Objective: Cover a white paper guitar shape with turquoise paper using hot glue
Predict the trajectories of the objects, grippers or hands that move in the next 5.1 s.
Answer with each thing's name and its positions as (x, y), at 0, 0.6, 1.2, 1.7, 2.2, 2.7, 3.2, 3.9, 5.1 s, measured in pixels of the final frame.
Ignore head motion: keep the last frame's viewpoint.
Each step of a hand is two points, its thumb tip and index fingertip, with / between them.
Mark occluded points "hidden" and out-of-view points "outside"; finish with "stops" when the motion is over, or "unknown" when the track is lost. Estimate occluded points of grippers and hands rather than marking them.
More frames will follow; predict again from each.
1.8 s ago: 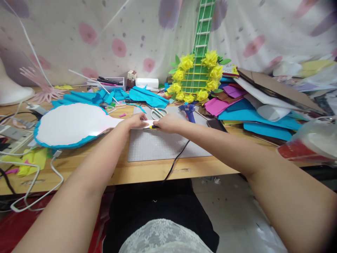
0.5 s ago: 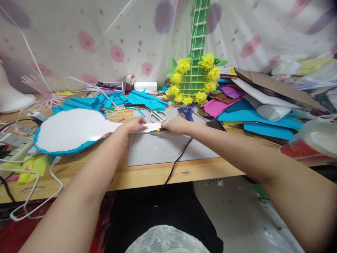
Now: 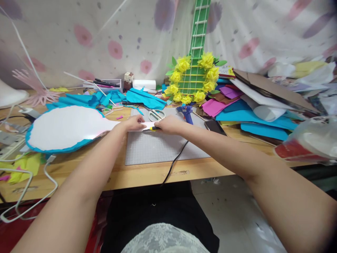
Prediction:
white and turquoise paper guitar shape: (78, 127) (79, 128) (79, 128) (78, 128) (77, 128) (81, 127) (84, 118) (84, 102) (96, 110)
black and yellow utility knife: (156, 128) (162, 128) (169, 128) (173, 128) (175, 119) (170, 119) (174, 120) (174, 120) hidden
left hand: (145, 127)/(143, 124) (145, 127)/(143, 124) (145, 127)/(143, 124) (145, 127)/(143, 123) (146, 126)/(143, 123) (145, 131)/(145, 118) (143, 128)/(147, 115) (145, 126)/(152, 115) (125, 122)/(125, 101)
right hand: (156, 131)/(157, 128) (162, 130)/(162, 127) (170, 131)/(170, 128) (174, 132)/(174, 129) (175, 124)/(175, 120) (168, 123)/(173, 118) (153, 131)/(152, 117) (156, 131)/(155, 119) (163, 129)/(164, 119)

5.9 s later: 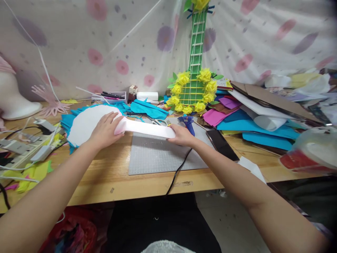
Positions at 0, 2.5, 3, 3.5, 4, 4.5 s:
white and turquoise paper guitar shape: (101, 124) (125, 153) (126, 148) (126, 148) (126, 148) (125, 146)
black and yellow utility knife: hidden (151, 132) (152, 127) (154, 128) (163, 126) (168, 130)
left hand: (123, 132)/(123, 118) (139, 137)/(138, 131) (137, 132)/(135, 126) (137, 132)/(135, 126) (135, 128)/(133, 122) unknown
right hand: (168, 139)/(167, 129) (147, 131)/(147, 135) (143, 126)/(143, 129) (143, 128)/(144, 130) (161, 129)/(155, 125) (166, 135)/(166, 135)

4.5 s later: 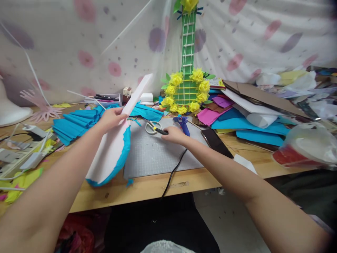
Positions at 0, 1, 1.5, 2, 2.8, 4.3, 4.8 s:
white and turquoise paper guitar shape: (119, 149) (114, 142) (112, 129) (119, 122) (118, 124) (121, 127) (118, 127)
black and yellow utility knife: (162, 131) (149, 119) (152, 115) (137, 129) (136, 129) (145, 129) (139, 130)
right hand: (161, 136)/(161, 136) (143, 109)/(148, 108) (147, 106)/(150, 105) (134, 133)/(134, 127) (134, 132)/(133, 125) (142, 130)/(142, 127) (136, 132)/(135, 128)

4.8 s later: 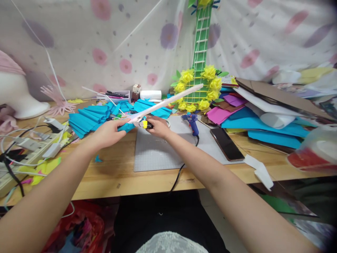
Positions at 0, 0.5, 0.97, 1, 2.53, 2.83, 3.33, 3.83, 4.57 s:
white and turquoise paper guitar shape: (130, 122) (129, 120) (127, 120) (126, 120) (108, 123) (88, 122) (97, 134) (105, 145) (118, 133)
black and yellow utility knife: (149, 125) (147, 125) (155, 121) (155, 122) (163, 126) (170, 127) (170, 126) (183, 131) (183, 131)
left hand: (126, 131)/(132, 120) (126, 130)/(131, 120) (123, 130)/(129, 118) (122, 129)/(128, 117) (109, 121)/(115, 113) (85, 109)/(90, 106) unknown
right hand: (146, 127)/(145, 123) (144, 128)/(144, 124) (152, 124)/(151, 120) (152, 125)/(151, 121) (157, 128)/(162, 123) (161, 129)/(168, 123) (160, 119)/(160, 125) (157, 132)/(150, 116) (157, 133)/(159, 120)

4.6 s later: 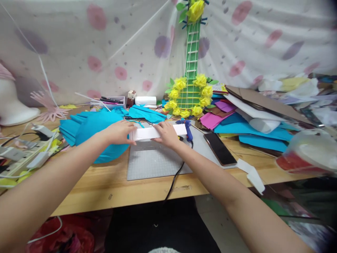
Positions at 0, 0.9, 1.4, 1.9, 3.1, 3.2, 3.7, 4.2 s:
white and turquoise paper guitar shape: (111, 141) (99, 141) (106, 137) (98, 145) (91, 128) (91, 138) (104, 135) (104, 139)
black and yellow utility knife: (180, 138) (180, 138) (180, 138) (170, 134) (173, 130) stops
right hand: (152, 139)/(153, 126) (144, 145)/(149, 134) (147, 141)/(152, 132) (162, 130)/(162, 132) (166, 131)/(166, 126) (166, 131)/(166, 126) (165, 124)/(165, 127) (164, 127)/(162, 128)

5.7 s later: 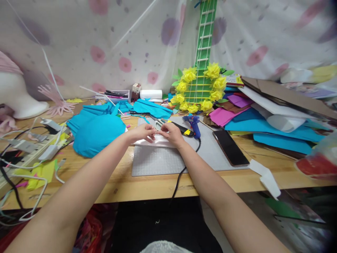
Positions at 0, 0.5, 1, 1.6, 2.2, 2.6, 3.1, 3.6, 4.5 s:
turquoise paper piece: (152, 109) (152, 109) (152, 109) (152, 109) (152, 109) (152, 109) (152, 109) (152, 109) (142, 125)
left hand: (161, 131)/(155, 134) (142, 125)/(140, 127) (130, 139)/(130, 132) (140, 146)/(139, 134) (143, 145)/(145, 134) (145, 139)/(144, 130) (142, 139)/(144, 135) (141, 138)/(141, 140) (130, 133)/(127, 125)
right hand: (155, 132)/(161, 132) (166, 124)/(165, 125) (205, 106)/(206, 106) unknown

